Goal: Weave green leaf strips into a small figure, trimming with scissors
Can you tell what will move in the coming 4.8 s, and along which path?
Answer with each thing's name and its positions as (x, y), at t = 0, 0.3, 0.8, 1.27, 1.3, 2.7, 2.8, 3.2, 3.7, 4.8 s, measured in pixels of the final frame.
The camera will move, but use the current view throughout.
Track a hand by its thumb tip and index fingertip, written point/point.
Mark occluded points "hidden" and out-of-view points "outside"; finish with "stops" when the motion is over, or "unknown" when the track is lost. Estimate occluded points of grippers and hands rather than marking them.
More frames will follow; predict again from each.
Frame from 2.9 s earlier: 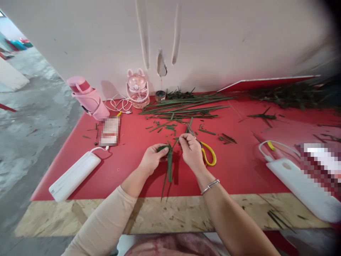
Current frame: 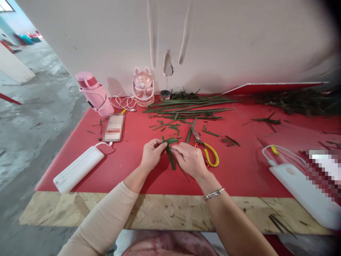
woven green leaf figure: (169, 148) (171, 154) (171, 150) (177, 154) (177, 154) (179, 154) (176, 151) (168, 146) stops
left hand: (168, 143)/(165, 146) (174, 147)/(170, 149) (175, 150)/(176, 146) (177, 153)/(180, 152) (177, 153)/(179, 152) (180, 153)/(180, 154) (177, 150)/(176, 151) (170, 145)/(169, 143) (172, 146)/(172, 145) (173, 148)/(173, 143)
right hand: (173, 150)/(169, 152) (176, 144)/(173, 145) (177, 144)/(175, 147) (182, 144)/(181, 147) (183, 144)/(182, 147) (190, 138)/(186, 137) (188, 138)/(186, 137) (177, 149)/(173, 146) (175, 146)/(175, 142) (175, 146)/(171, 147)

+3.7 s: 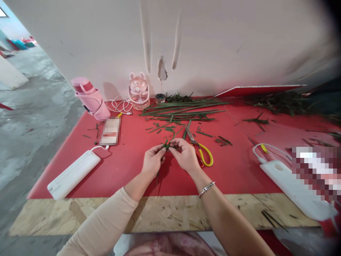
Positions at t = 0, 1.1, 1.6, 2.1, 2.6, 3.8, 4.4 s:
right hand: (171, 148)/(170, 144) (170, 148)/(166, 148) (168, 149)/(165, 147) (175, 137)/(170, 136) (164, 147)/(160, 145) (168, 143)/(169, 145) (180, 136)/(183, 128)

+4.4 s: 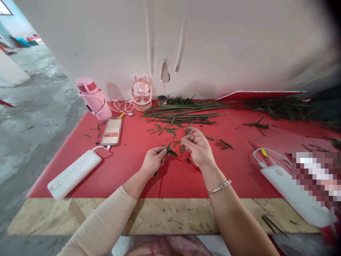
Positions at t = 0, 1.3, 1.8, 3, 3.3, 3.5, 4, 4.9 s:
woven green leaf figure: (168, 151) (169, 150) (168, 150) (172, 158) (166, 154) (165, 154) (170, 156) (164, 154)
left hand: (170, 149)/(170, 152) (171, 150)/(172, 150) (171, 150)/(169, 146) (176, 157)/(176, 155) (171, 151)/(170, 152) (169, 150)/(168, 150) (175, 155)/(174, 158) (166, 152)/(169, 149)
right hand: (182, 138)/(185, 130) (173, 151)/(171, 153) (171, 152)/(169, 154) unknown

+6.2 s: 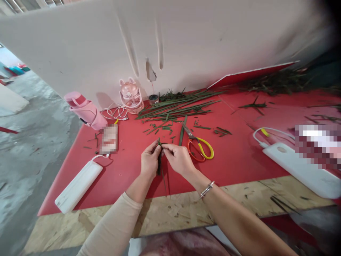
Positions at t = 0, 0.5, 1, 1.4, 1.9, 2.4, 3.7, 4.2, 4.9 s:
left hand: (161, 145)/(159, 140) (158, 145)/(159, 145) (155, 143)/(156, 146) (160, 144)/(161, 146) (153, 140)/(160, 145) (156, 142)/(158, 145) (166, 148)/(169, 146) stops
right hand: (165, 150)/(159, 146) (165, 153)/(157, 149) (168, 155)/(165, 151) (170, 153)/(166, 150) (168, 151)/(169, 147) (166, 151)/(170, 146) (168, 147)/(168, 150) (169, 147)/(170, 145) (175, 143)/(167, 141)

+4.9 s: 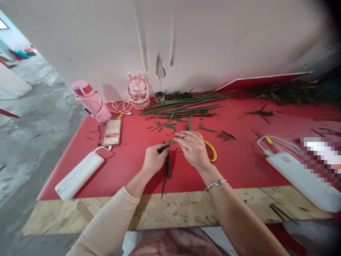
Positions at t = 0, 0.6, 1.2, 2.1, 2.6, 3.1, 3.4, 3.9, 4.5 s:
left hand: (170, 148)/(171, 147) (170, 147)/(172, 144) (170, 149)/(172, 144) (168, 146)/(167, 138) (167, 145)/(167, 139) (166, 145)/(163, 136) (167, 146)/(164, 136) (169, 146)/(168, 141) (170, 146)/(166, 137)
right hand: (179, 141)/(171, 139) (171, 143)/(169, 144) (171, 144)/(168, 143) (171, 144)/(170, 145) (170, 144)/(170, 144) (181, 136)/(178, 128) (175, 151)/(180, 156) (169, 141)/(166, 138) (171, 141)/(169, 142)

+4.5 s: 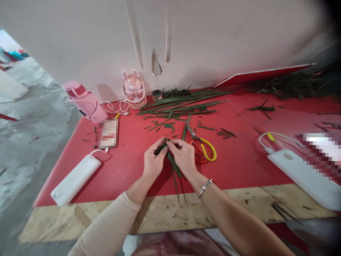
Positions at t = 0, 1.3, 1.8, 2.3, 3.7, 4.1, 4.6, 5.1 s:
woven green leaf figure: (167, 151) (167, 153) (165, 153) (163, 152) (162, 155) (165, 154) stops
left hand: (167, 147)/(164, 138) (164, 148)/(169, 143) (163, 147)/(166, 140) (161, 145)/(163, 139) (159, 143)/(160, 144) (155, 138)/(162, 142) (163, 144)/(163, 146) (161, 143)/(167, 143)
right hand: (168, 142)/(167, 143) (169, 146)/(169, 141) (170, 148)/(162, 146) (170, 148)/(165, 138) (167, 151)/(162, 151) (170, 149)/(166, 148) stops

